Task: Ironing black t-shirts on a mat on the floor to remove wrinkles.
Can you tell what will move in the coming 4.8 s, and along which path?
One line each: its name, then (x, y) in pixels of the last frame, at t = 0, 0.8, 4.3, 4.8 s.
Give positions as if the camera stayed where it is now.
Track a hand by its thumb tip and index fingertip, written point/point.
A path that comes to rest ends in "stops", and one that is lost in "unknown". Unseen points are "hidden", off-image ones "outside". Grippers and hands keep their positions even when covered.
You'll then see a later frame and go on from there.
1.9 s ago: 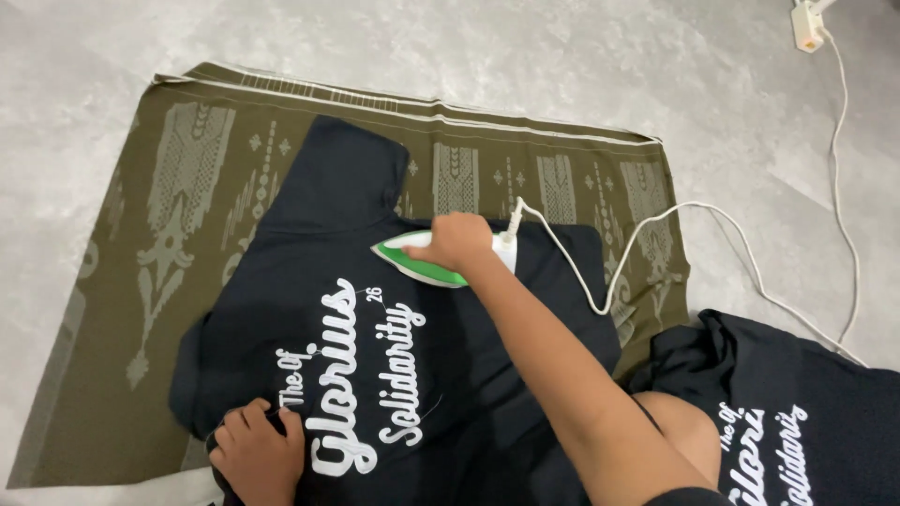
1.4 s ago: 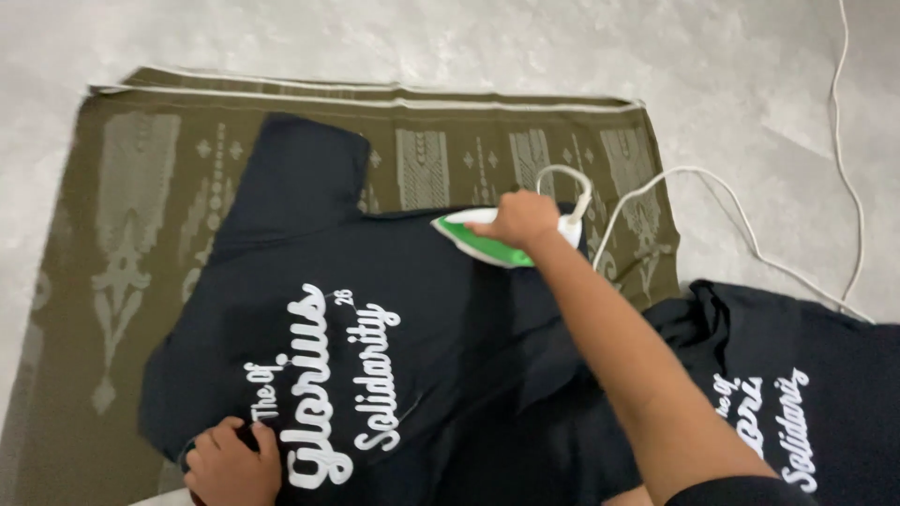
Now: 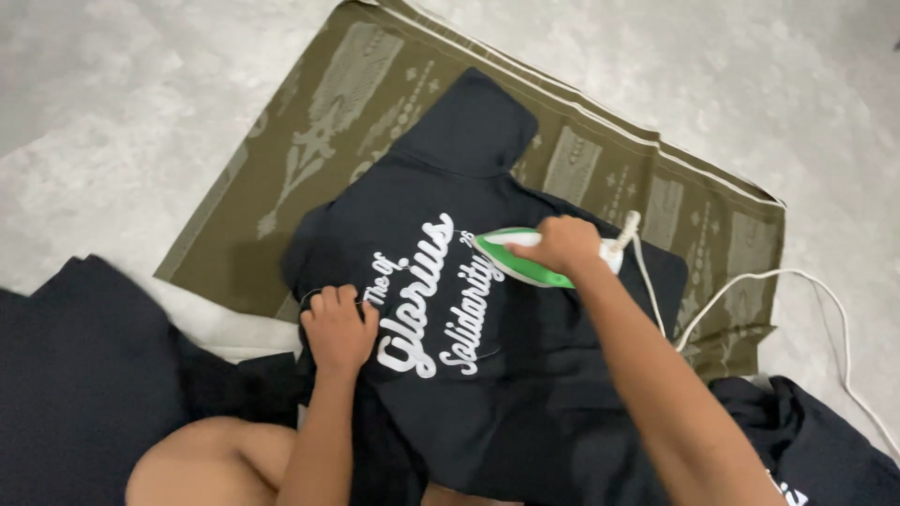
green and white iron: (543, 257) (583, 278) (820, 341) (820, 341)
black button-up shirt with white lettering: (485, 309) (485, 309) (485, 309) (512, 314)
right hand: (511, 249)/(544, 245) (559, 260)/(600, 268) (720, 487)/(736, 446) (689, 447)/(687, 430)

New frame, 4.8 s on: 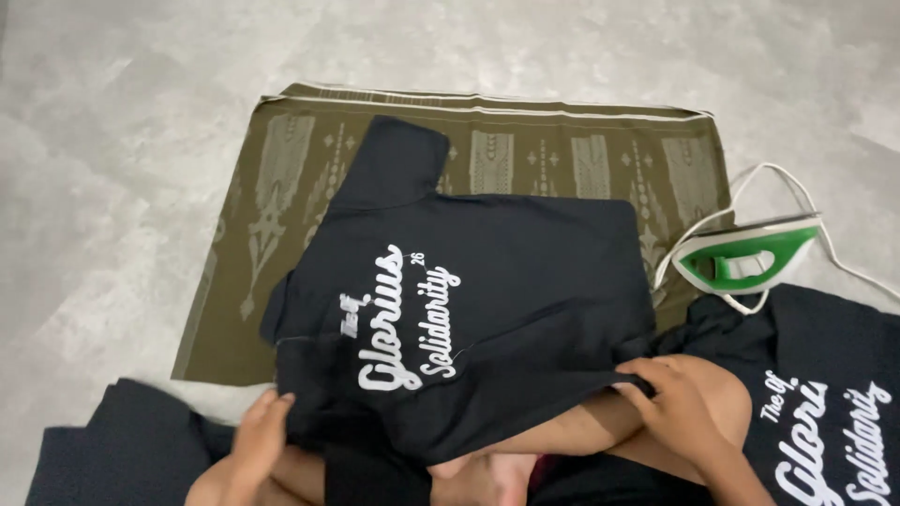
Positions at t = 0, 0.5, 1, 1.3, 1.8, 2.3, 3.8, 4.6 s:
black button-up shirt with white lettering: (457, 316) (469, 399) (443, 174) (454, 170) (446, 171) (455, 167) (441, 183) (444, 180)
left hand: (282, 402)/(288, 414) (220, 482)/(225, 473) (205, 148)/(221, 149) (322, 261)/(295, 260) (292, 257)/(288, 267) (312, 323)/(307, 330) (297, 347)/(293, 351) (297, 341)/(293, 351)
right hand: (622, 389)/(618, 373) (706, 461)/(700, 449) (652, 81)/(654, 93) (587, 230)/(624, 215) (643, 238)/(647, 243) (574, 268)/(587, 246) (586, 171)/(598, 183) (623, 164)/(630, 159)

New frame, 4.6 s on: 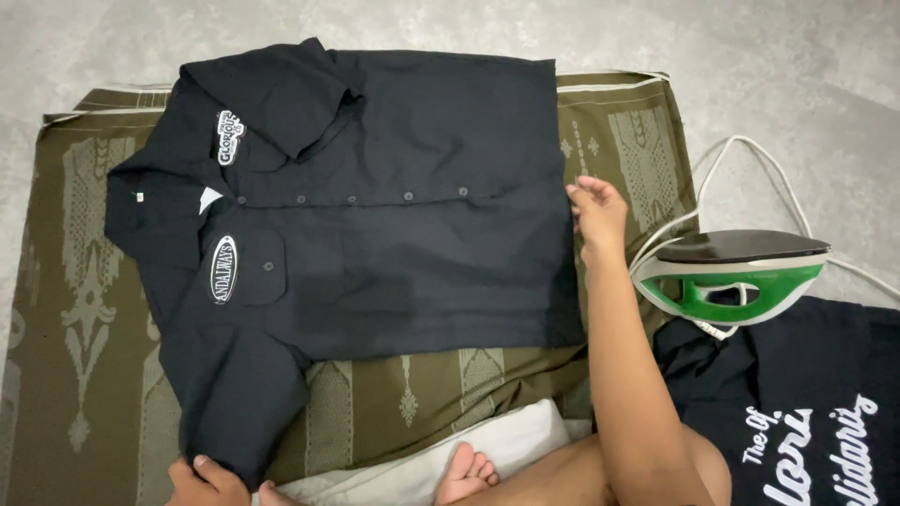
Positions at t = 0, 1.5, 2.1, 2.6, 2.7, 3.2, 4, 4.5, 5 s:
black button-up shirt with white lettering: (359, 211) (358, 213) (355, 211) (356, 210) (357, 209) (353, 215) (366, 220) (341, 201) (326, 226)
left hand: (199, 461)/(198, 472) (200, 462)/(197, 468) (197, 461)/(198, 470) (199, 461)/(200, 475) (203, 461)/(200, 466) (207, 455)/(199, 469) (218, 485)/(227, 477) (203, 444)/(196, 441) (168, 469)/(167, 458)
right hand: (573, 191)/(580, 182) (539, 214)/(547, 203) (549, 205)/(558, 190) (543, 197)/(548, 187) (546, 193)/(552, 187) (549, 243)/(579, 224) (599, 302)/(603, 300) (371, 430)/(370, 420) (282, 472)/(300, 474)

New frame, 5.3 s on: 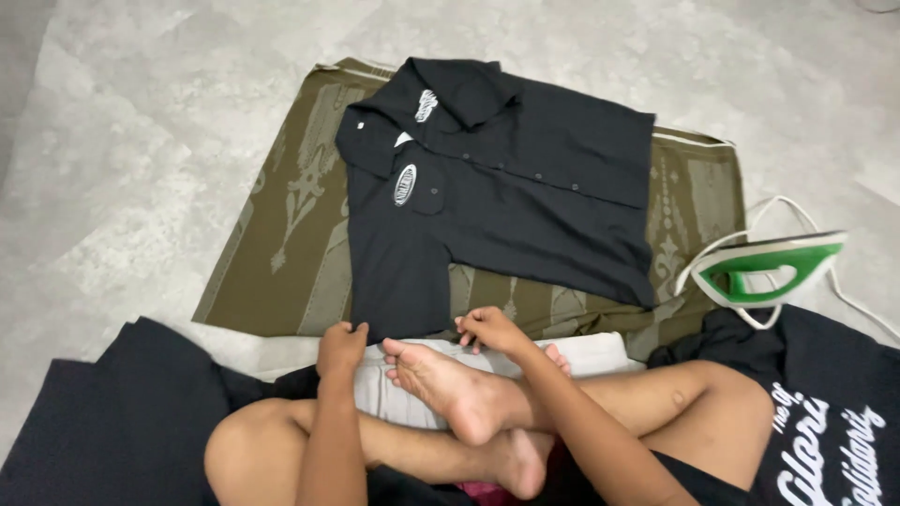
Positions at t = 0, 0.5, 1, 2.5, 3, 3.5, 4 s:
black button-up shirt with white lettering: (495, 176) (524, 196) (524, 196) (525, 179) stops
left hand: (360, 325)/(349, 329) (418, 345)/(407, 333) (433, 318)/(418, 302) (471, 328)/(447, 320) (469, 333)/(443, 328) (467, 330)/(444, 322) (471, 326)/(446, 320)
right hand: (458, 325)/(461, 333) (592, 321)/(587, 322) (633, 307)/(628, 305) (668, 228)/(673, 231) (659, 223)/(659, 229) (644, 233)/(642, 235) (661, 279)/(668, 290)

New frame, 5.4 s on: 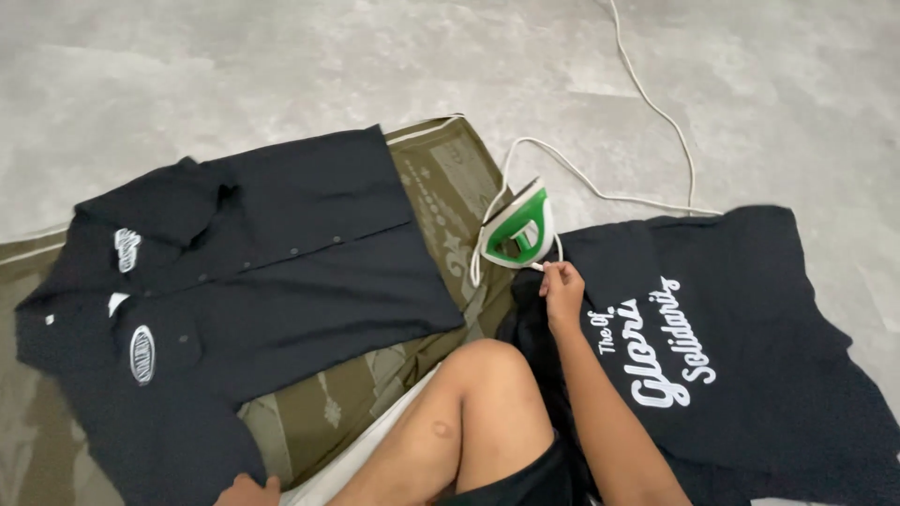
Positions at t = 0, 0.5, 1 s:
green and white iron: (517, 229) (523, 225) (480, 232)
right hand: (547, 264)/(545, 271) (545, 247)/(552, 238) (493, 245)/(503, 241)

